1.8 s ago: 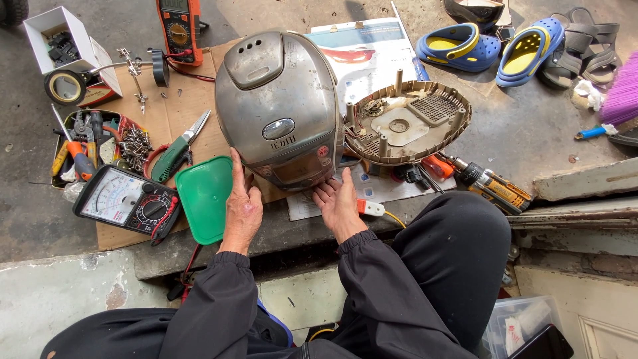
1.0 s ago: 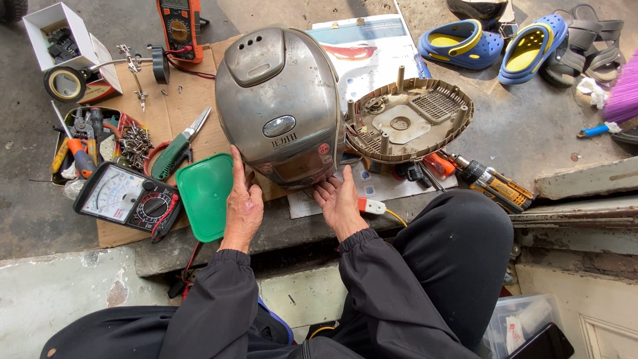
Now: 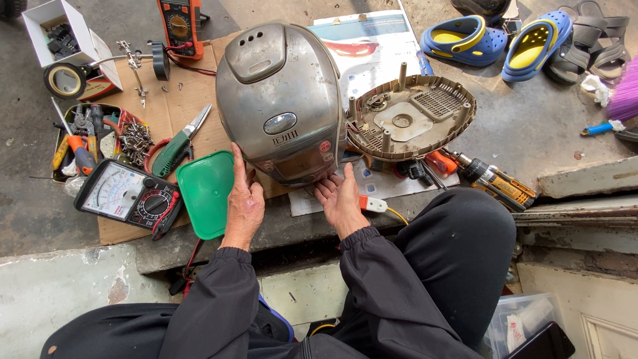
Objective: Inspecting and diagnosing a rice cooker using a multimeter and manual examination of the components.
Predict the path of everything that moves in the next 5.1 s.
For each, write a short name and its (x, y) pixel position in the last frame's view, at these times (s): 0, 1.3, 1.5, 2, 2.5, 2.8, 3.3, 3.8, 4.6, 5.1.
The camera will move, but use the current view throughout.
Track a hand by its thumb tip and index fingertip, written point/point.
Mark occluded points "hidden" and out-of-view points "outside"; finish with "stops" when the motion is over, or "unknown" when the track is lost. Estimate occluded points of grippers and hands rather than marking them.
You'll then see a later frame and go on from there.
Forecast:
left hand: (252, 182)/(231, 138) (252, 184)/(230, 141) (252, 184)/(231, 140) (253, 183)/(230, 140) (253, 184)/(230, 141) (256, 184)/(229, 141) (257, 184)/(228, 141) (259, 184)/(229, 141) (271, 199)/(265, 176) (181, 174)/(187, 193)
right hand: (353, 161)/(331, 174) (352, 162)/(331, 174) (352, 162)/(331, 175) (352, 161)/(330, 174) (351, 160)/(330, 173) (351, 160)/(330, 173) (351, 160)/(330, 174) (355, 164)/(338, 177) (357, 115)/(364, 96) (362, 135)/(368, 117)

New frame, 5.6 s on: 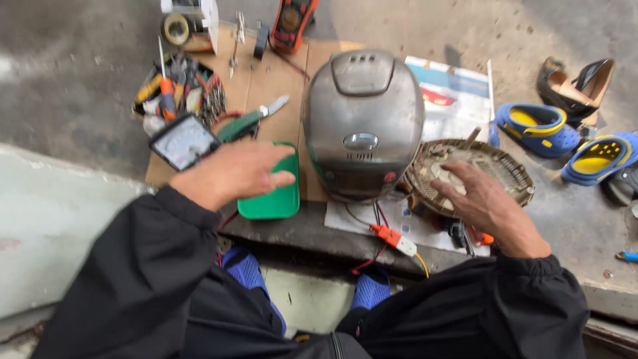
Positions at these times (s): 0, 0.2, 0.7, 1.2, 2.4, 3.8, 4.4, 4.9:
left hand: (286, 178)/(286, 152) (270, 173)/(269, 146) (271, 170)/(271, 147) (271, 170)/(270, 146) (270, 171)/(269, 149) (267, 172)/(265, 155) stops

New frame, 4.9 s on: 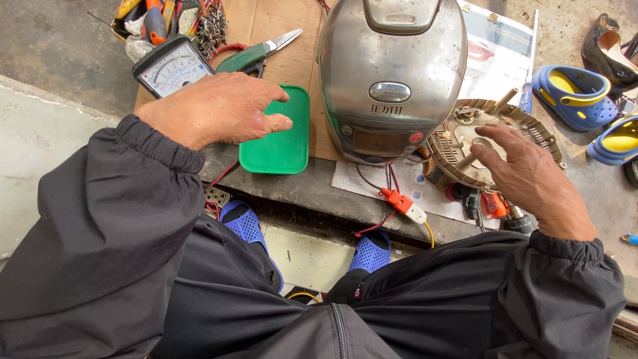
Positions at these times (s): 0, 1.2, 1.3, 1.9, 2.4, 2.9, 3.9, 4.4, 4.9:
right hand: (479, 147)/(481, 134) (492, 144)/(488, 139) (492, 143)/(487, 138) (481, 145)/(486, 139) stops

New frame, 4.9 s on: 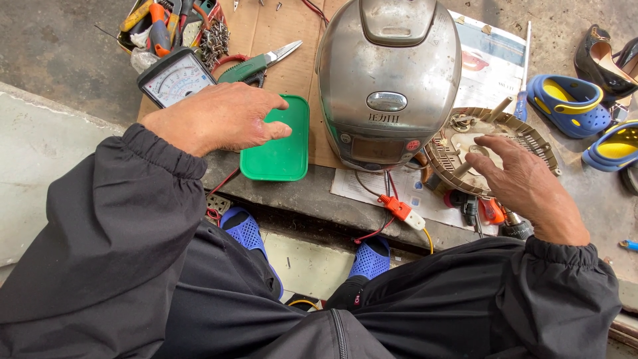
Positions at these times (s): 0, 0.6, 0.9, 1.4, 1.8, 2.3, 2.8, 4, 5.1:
orange and white plug connector with yellow cord: (402, 211) (402, 211) (402, 211) (402, 211) (402, 211) (402, 211) (402, 211) (402, 211) (350, 221)
red and black test leads: (390, 187) (390, 187) (390, 187) (390, 187) (390, 187) (390, 187) (390, 187) (390, 187) (393, 206)
left hand: (280, 129)/(277, 106) (281, 128)/(279, 106) (294, 94)/(306, 88) (335, 128)/(316, 91) (350, 110)/(317, 98) (356, 125)/(318, 99) (356, 125)/(319, 99) (357, 214)/(363, 230) (363, 243)/(362, 231)
right hand: (474, 155)/(479, 146) (474, 157)/(478, 146) (478, 160)/(481, 147) (501, 161)/(502, 145) (352, 220)/(356, 201) (333, 222)/(345, 199) (333, 223)/(347, 200) (593, 278)/(593, 251) (379, 227)/(382, 227)

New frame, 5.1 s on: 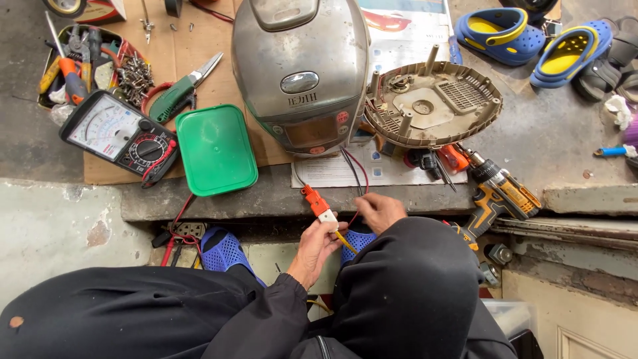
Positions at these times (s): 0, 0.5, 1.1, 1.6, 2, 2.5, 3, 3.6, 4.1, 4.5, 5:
orange and white plug connector with yellow cord: (320, 207) (311, 205) (334, 225) stops
red and black test leads: (360, 182) (365, 181) (417, 169) (406, 162) (396, 161) (389, 161) (388, 161) (387, 160) (388, 160) (390, 161) (394, 158)
left hand: (336, 225)/(336, 214) (315, 213)/(304, 213) (324, 168)/(327, 153) (330, 173)/(332, 153) (333, 169)/(334, 154) (330, 160)/(334, 153) stops
right hand: (351, 205)/(356, 205) (356, 213)/(356, 218) (433, 183)/(431, 176) (448, 177)/(438, 169) (442, 180)/(437, 173) (435, 178)/(434, 177) (433, 177)/(432, 174) stops

